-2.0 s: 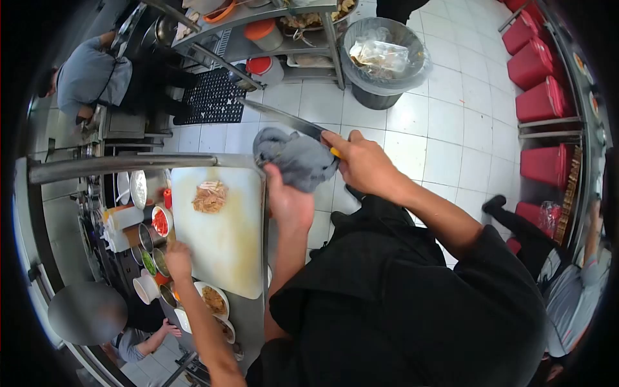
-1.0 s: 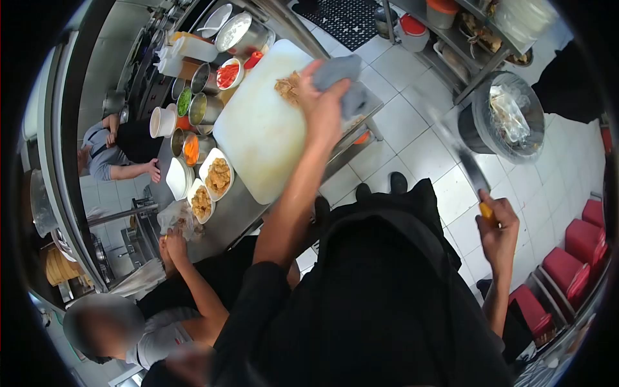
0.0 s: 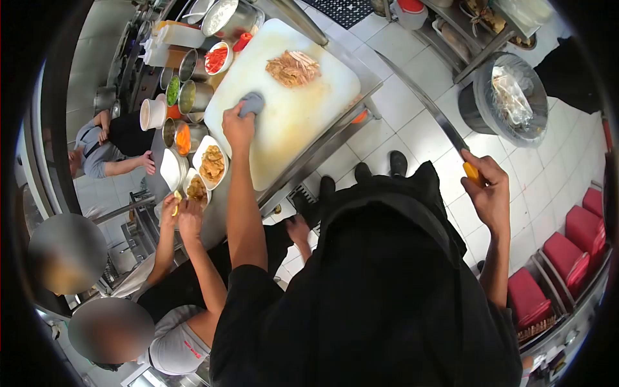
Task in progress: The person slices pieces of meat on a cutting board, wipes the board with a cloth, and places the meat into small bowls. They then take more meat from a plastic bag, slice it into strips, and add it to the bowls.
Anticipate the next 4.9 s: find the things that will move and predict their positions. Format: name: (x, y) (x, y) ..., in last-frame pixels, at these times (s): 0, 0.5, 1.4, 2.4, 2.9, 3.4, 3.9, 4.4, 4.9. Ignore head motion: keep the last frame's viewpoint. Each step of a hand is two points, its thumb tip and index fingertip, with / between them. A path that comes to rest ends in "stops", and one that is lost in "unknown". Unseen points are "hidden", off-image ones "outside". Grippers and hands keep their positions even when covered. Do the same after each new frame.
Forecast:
large knife with yellow handle: (447, 128) (398, 114) (308, 108) (280, 101) (279, 102) (280, 101) (283, 102) stops
gray cloth: (251, 104) (303, 191) (226, 190) (200, 209) (172, 231) stops
clear plastic bag of meat: (168, 210) (168, 210) (168, 210) (168, 210) (168, 210) (168, 210) (168, 210) (236, 101) (243, 97)
left hand: (250, 114)/(243, 102) (293, 200)/(295, 183) (240, 199)/(229, 193) (242, 168)/(242, 166) (153, 162)/(155, 166) (176, 167)/(178, 167) (240, 158)/(238, 156) (223, 132)/(193, 135) (209, 97)/(195, 99)
right hand: (468, 184)/(464, 154) (441, 164)/(426, 136) (333, 136)/(329, 115) (312, 125)/(297, 108) stops

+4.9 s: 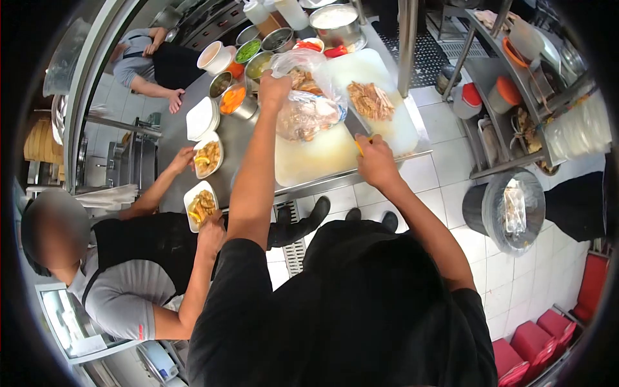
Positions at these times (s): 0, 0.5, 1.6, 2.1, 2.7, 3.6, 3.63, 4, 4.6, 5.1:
large knife with yellow handle: (355, 125) (353, 123) (351, 123) (354, 122) (355, 124) (350, 121) (350, 121) (353, 130) (342, 117) (340, 115)
clear plastic bag of meat: (306, 97) (293, 99) (228, 139) (244, 138) (238, 144) stops
left hand: (286, 78)/(270, 71) (246, 90)/(250, 84) (252, 132)/(242, 127) (240, 140)/(235, 140) (227, 148)/(221, 142) (325, 140)/(323, 121) (325, 143)/(324, 124) (331, 143)/(327, 128) (334, 133)/(332, 125) (331, 130)/(330, 127)
right hand: (362, 158)/(360, 135) (362, 157)/(359, 135) (362, 157)/(358, 136) (364, 156)/(360, 142) (360, 161)/(358, 142) (363, 154)/(364, 135) (363, 154)/(366, 136) (362, 156)/(369, 147) (348, 141)/(359, 135) (347, 137)/(357, 133)

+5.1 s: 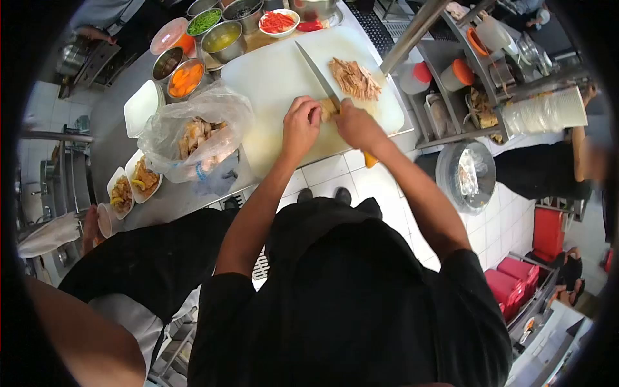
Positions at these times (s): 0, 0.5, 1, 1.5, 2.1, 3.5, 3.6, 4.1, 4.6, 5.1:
large knife with yellow handle: (330, 93) (329, 98) (322, 93) (323, 96) (324, 98) (316, 105) (315, 103) (317, 100) (341, 103) (326, 108)
rounded browned meat chunk: (327, 109) (324, 110) (323, 111) (324, 112) (323, 113) (330, 109) (330, 109) (329, 110) (354, 96) (345, 98)
left hand: (318, 110)/(317, 106) (317, 109)/(316, 107) (316, 111)/(316, 109) (315, 107)/(315, 105) (315, 108)/(314, 107) (304, 107)/(304, 105) (308, 108)/(308, 105) (297, 113)/(298, 105) (201, 139)/(198, 133) (217, 116)/(214, 101)
right hand: (338, 117)/(347, 113) (335, 123)/(345, 121) (331, 118)/(339, 113) (332, 121)/(343, 118) (329, 121)/(342, 120) (322, 131)/(333, 123) (322, 135)/(332, 128) (324, 128)/(334, 118) (347, 130)/(355, 122) (342, 137)/(345, 131)

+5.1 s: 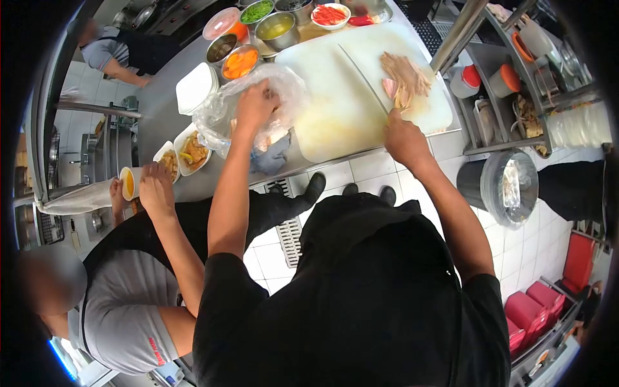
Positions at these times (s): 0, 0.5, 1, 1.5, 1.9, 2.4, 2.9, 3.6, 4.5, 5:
left hand: (271, 99)/(269, 85) (274, 100)/(270, 93) (281, 88)/(279, 90) (283, 101)/(284, 90) (255, 105)/(254, 87) (267, 105)/(262, 84) (267, 99)/(269, 87) (273, 102)/(264, 94) (356, 100)/(357, 81) (376, 127)/(374, 120)

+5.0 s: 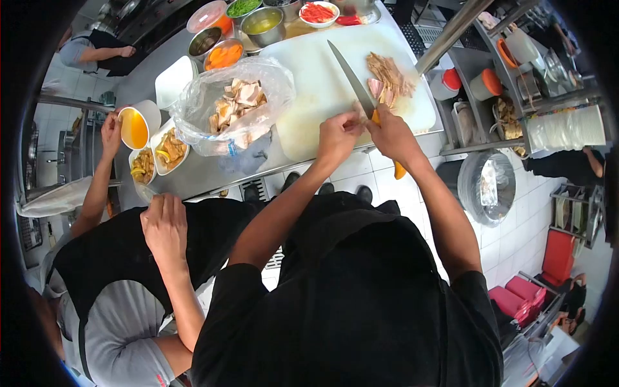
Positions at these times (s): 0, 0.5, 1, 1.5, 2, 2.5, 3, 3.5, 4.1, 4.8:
large knife with yellow handle: (364, 98) (360, 100) (356, 98) (363, 106) (358, 106) (364, 82) (366, 109) (373, 107) stops
small pink meat piece: (356, 121) (358, 117) (357, 118) (358, 115) (360, 106) (375, 88) stops
pale square meat chunk: hidden hidden hidden hidden hidden hidden (248, 92) (246, 90) (328, 96) (347, 106)
left hand: (360, 126)/(357, 119) (356, 110)/(354, 107) (352, 110)/(352, 107) (356, 132)/(355, 131) (347, 113)/(345, 109) (351, 110)/(351, 100) (250, 98)/(240, 91) (243, 91)/(236, 91) (325, 102)/(316, 91) (356, 124)/(350, 116)
right hand: (369, 123)/(378, 117) (368, 128)/(378, 122) (363, 123)/(374, 116) (377, 134)/(382, 130) (367, 136)/(377, 129) (371, 109)/(377, 97) (375, 142)/(384, 134) (379, 140)/(389, 133) stops

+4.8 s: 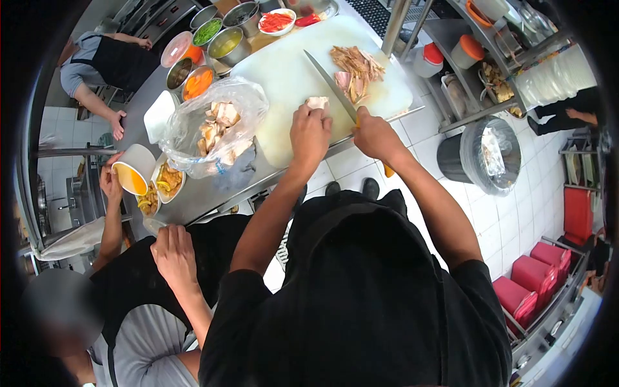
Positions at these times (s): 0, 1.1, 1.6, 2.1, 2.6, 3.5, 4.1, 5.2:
large knife with yellow handle: (343, 100) (344, 101) (344, 101) (344, 101) (344, 100) (344, 100) (341, 94) (327, 91)
pale square meat chunk: (317, 104) (318, 108) (325, 106) (321, 101) (316, 92) (312, 98) (328, 100) (327, 103)
left hand: (330, 120)/(322, 113) (314, 95)/(295, 84) (321, 113)/(316, 104) (314, 105)/(311, 100) (307, 99)/(305, 90) (303, 100)/(300, 94) (325, 108)/(319, 99) (322, 108)/(319, 104)
right hand: (356, 131)/(363, 121) (359, 128)/(365, 121) (356, 131)/(363, 121) (356, 129)/(364, 121) (356, 130)/(364, 122) (359, 130)/(363, 122) (353, 120)/(362, 113) (337, 115)/(347, 108)

